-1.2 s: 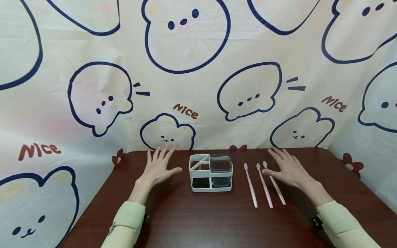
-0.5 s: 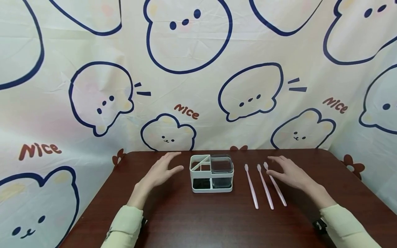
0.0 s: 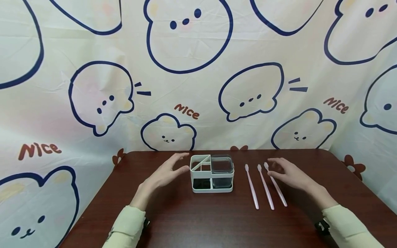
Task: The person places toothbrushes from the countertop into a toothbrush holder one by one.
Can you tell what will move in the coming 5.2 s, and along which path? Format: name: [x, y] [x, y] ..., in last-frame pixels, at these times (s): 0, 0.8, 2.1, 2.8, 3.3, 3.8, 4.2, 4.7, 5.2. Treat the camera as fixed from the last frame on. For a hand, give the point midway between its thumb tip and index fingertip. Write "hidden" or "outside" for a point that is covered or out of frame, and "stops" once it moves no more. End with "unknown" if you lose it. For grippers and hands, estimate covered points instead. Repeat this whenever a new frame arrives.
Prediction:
pink toothbrush: [276, 185] [276, 185] [276, 185] [276, 185] [276, 184] [277, 183] [276, 176] [272, 166] [264, 154]
left hand: [185, 161] [192, 164] stops
right hand: [264, 166] [264, 168] [266, 174] [265, 176] [264, 181] [266, 180] [265, 171] [262, 160] [255, 149]

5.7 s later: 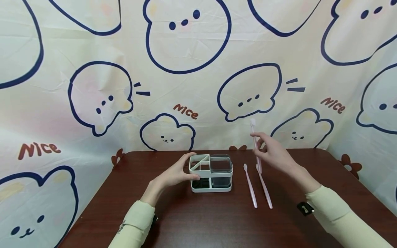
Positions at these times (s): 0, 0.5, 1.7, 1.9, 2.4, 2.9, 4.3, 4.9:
pink toothbrush: [256, 146] [247, 141] [223, 135] [219, 136] [212, 139] [210, 140] [206, 180] [206, 183]
right hand: [248, 143] [239, 138] [215, 136] [212, 136] [205, 139] [202, 141] [199, 156] [201, 159]

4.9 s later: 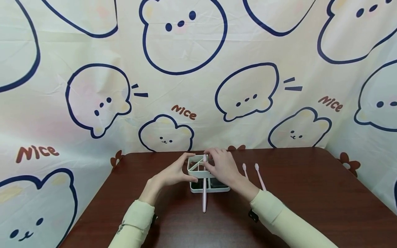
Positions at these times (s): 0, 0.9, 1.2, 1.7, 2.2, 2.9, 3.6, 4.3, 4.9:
pink toothbrush: [205, 183] [206, 165] [206, 164] [200, 164] stops
right hand: [199, 159] [197, 145] [197, 146] [202, 148] [214, 149] [227, 154] [239, 163] [246, 173] [250, 177]

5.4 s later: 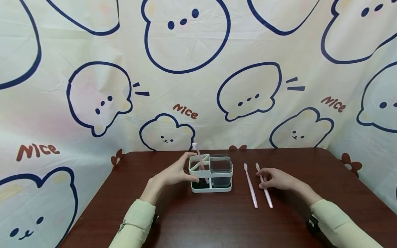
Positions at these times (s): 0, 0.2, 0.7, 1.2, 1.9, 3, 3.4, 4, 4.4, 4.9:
pink toothbrush: [265, 185] [264, 185] [264, 182] [261, 173] [250, 158] [226, 146] [220, 144] [210, 141] [207, 147] [208, 152]
right hand: [253, 181] [253, 181] [255, 176] [253, 166] [242, 153] [218, 144] [211, 142] [202, 140] [199, 145] [199, 149]

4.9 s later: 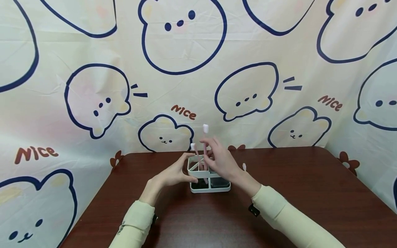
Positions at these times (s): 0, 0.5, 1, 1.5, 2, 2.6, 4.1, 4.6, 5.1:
pink toothbrush: [205, 152] [206, 160] [206, 165] [203, 164] stops
pink toothbrush: [244, 167] [244, 167] [244, 167] [244, 167] [244, 167] [244, 167] [244, 167] [244, 167] [248, 185]
right hand: [197, 149] [198, 157] [198, 162] [202, 164] [213, 163] [226, 161] [236, 165] [238, 172] [240, 176]

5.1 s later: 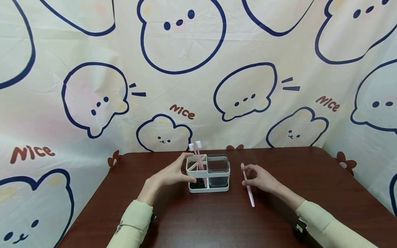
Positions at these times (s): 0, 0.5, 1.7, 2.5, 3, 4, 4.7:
pink toothbrush: [247, 185] [248, 185] [250, 170] [243, 151] [233, 144] [205, 142] [202, 156]
right hand: [238, 175] [239, 178] [240, 164] [230, 145] [220, 139] [199, 139] [194, 151]

